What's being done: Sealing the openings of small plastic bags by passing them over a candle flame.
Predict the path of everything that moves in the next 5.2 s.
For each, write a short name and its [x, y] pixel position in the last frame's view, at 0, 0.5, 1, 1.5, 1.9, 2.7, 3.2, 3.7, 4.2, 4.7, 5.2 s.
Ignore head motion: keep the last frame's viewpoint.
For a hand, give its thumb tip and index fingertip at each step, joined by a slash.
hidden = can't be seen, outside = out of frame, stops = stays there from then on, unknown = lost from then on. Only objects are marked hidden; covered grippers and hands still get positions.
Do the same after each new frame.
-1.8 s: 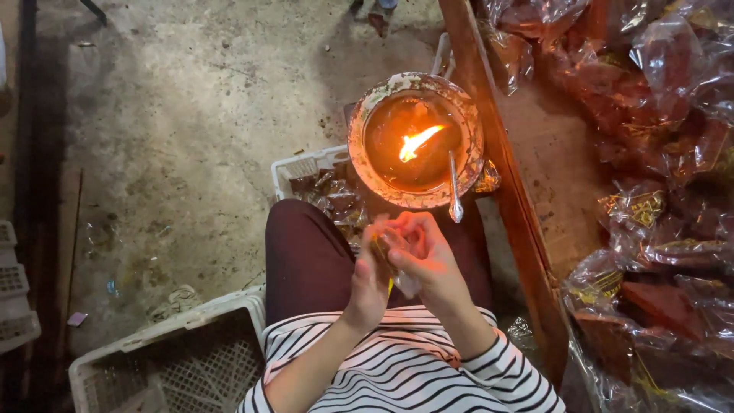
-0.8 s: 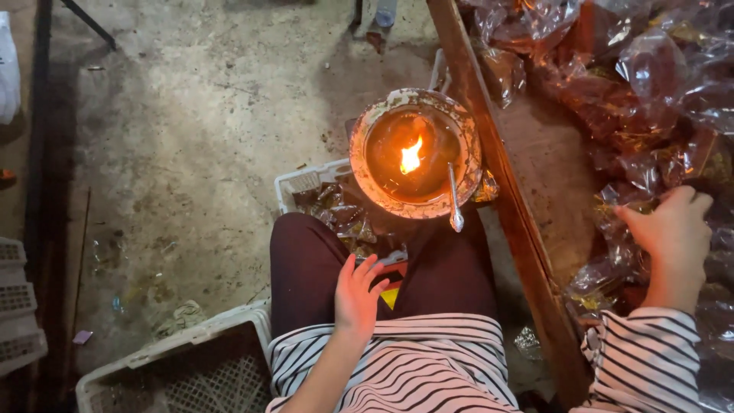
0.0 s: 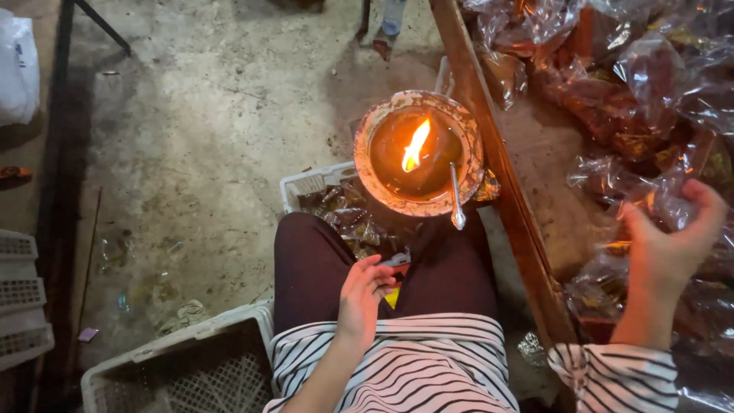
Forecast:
small clear bag of brown food: [658, 209] [420, 256] [405, 242] [377, 239] [375, 237] [398, 242] [427, 241] [411, 288] [406, 247] [400, 239] [410, 227]
left hand: [374, 270]/[381, 259] [407, 261]/[409, 253] [401, 254]/[384, 225] [359, 239]/[341, 223] [360, 241]/[345, 226] [381, 249]/[376, 221] [363, 265]/[347, 221] [422, 277]/[412, 274] [420, 278]/[383, 259] [410, 265]/[404, 244] [424, 289]/[418, 294]
right hand: [622, 211]/[673, 188] [438, 259]/[454, 211] [411, 275]/[425, 257] [431, 267]/[435, 273] [425, 268]/[416, 258] [411, 273]/[430, 252] [428, 276]/[435, 249] [416, 287]/[416, 278] [411, 289]/[414, 264] [420, 277]/[425, 266] [431, 253]/[430, 246]

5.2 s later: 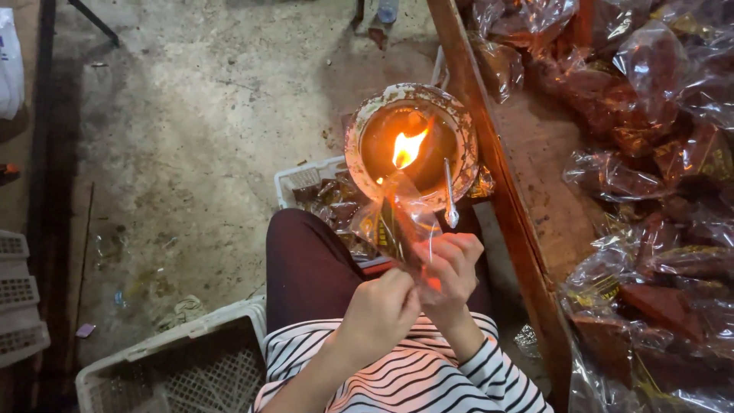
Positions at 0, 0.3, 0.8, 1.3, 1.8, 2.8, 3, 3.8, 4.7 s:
small clear bag of brown food: [397, 232] [422, 227] [394, 244] [405, 293] [395, 247] [391, 274] [388, 271] [400, 256] [413, 285]
left hand: [414, 292]/[408, 296] [449, 328]/[431, 332] [435, 294]/[429, 304] [383, 285]/[365, 297] [348, 283]/[342, 251] [399, 292]/[399, 286] [366, 283]/[353, 262] [408, 259]/[409, 251] [425, 342]/[421, 342]
right hand: [419, 257]/[419, 250] [418, 250]/[436, 245] [402, 260]/[403, 251] [410, 328]/[439, 263] [383, 302]/[382, 265] [404, 283]/[405, 288] [420, 275]/[426, 278] [434, 263]/[443, 281] [435, 270]/[416, 256]

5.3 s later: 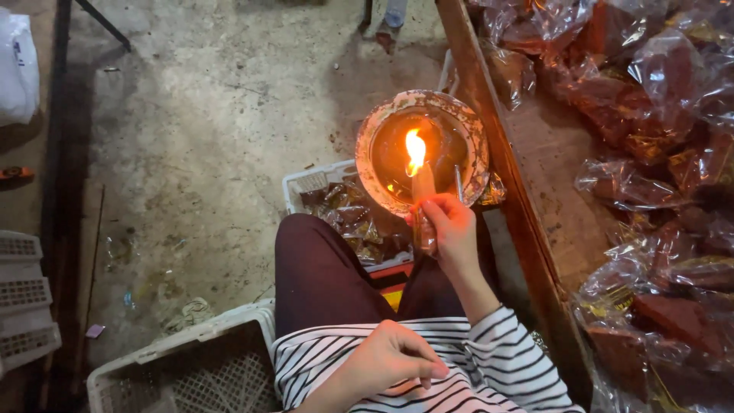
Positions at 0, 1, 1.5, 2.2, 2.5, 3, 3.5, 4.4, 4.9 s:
small clear bag of brown food: [423, 206] [397, 260] [380, 274] hidden hidden hidden hidden hidden hidden
small clear bag of brown food: [627, 186] [627, 186] [617, 180] [643, 193] [448, 274] [436, 293] [402, 278] [395, 265] [415, 277]
left hand: [448, 370]/[443, 372] [387, 284]/[386, 228] [346, 272]/[368, 266] [353, 269]/[364, 244] [454, 304]/[440, 237] [426, 289]/[424, 295] [380, 270]/[372, 259] [353, 239]/[346, 229] [384, 280]/[392, 279]
right hand: [425, 199]/[421, 207] [403, 253]/[427, 268] [608, 186]/[610, 164] [680, 170]/[685, 177] [461, 252]/[471, 251] [472, 279]/[469, 273] [423, 293]/[422, 267] [439, 267]/[440, 272] [444, 296]/[449, 293]

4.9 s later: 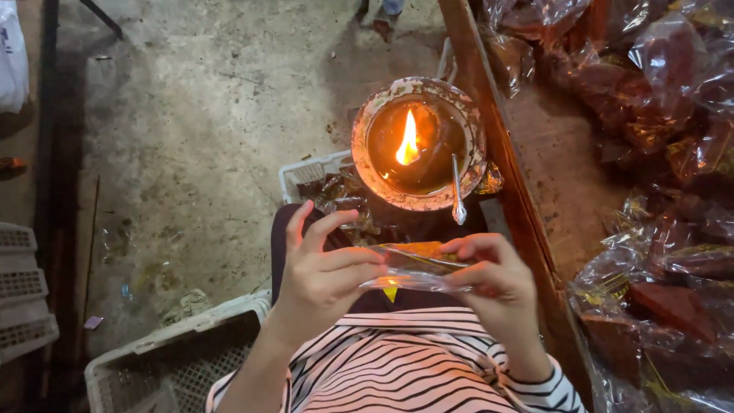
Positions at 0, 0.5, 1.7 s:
small clear bag of brown food: [411, 266] [439, 277] [414, 196]
left hand: [380, 271]/[388, 269] [411, 322]/[406, 300] [449, 344]/[452, 341]
right hand: [440, 287]/[446, 284] [471, 242]/[499, 249] [408, 181]/[415, 191]

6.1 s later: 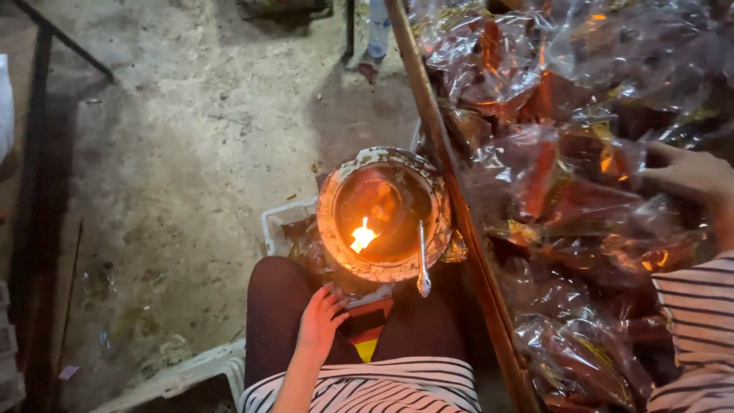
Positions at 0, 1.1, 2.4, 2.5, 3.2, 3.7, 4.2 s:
small clear bag of brown food: hidden [530, 223] [363, 348] [353, 345] [375, 326] [381, 338] [383, 361]
left hand: [323, 290]/[335, 284] [349, 325]/[351, 316] [343, 376]/[337, 384] [323, 350]/[322, 360] [327, 342]/[309, 336] [347, 354]/[344, 356] [396, 404]/[400, 397]

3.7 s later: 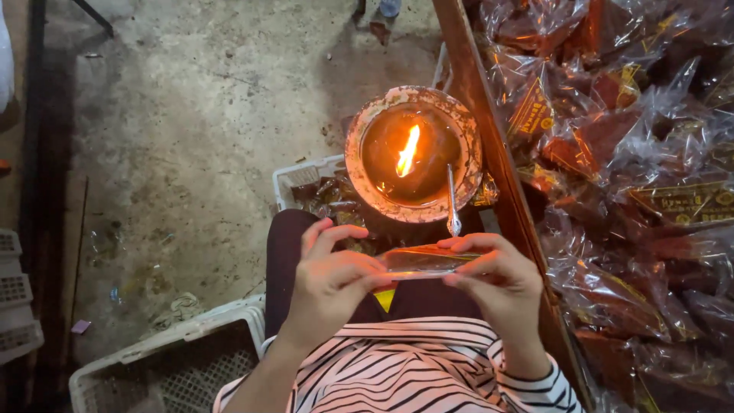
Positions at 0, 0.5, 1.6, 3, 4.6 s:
small clear bag of brown food: [422, 262] [416, 292] [408, 261] hidden hidden
small clear bag of brown food: hidden hidden hidden [544, 135] [500, 241]
left hand: [388, 276]/[383, 279] [430, 334]/[432, 329] [386, 265]/[418, 270] unknown
right hand: [444, 279]/[459, 278] [434, 292]/[410, 280] [402, 218]/[409, 235] [536, 139]/[555, 113] [494, 295]/[499, 243]

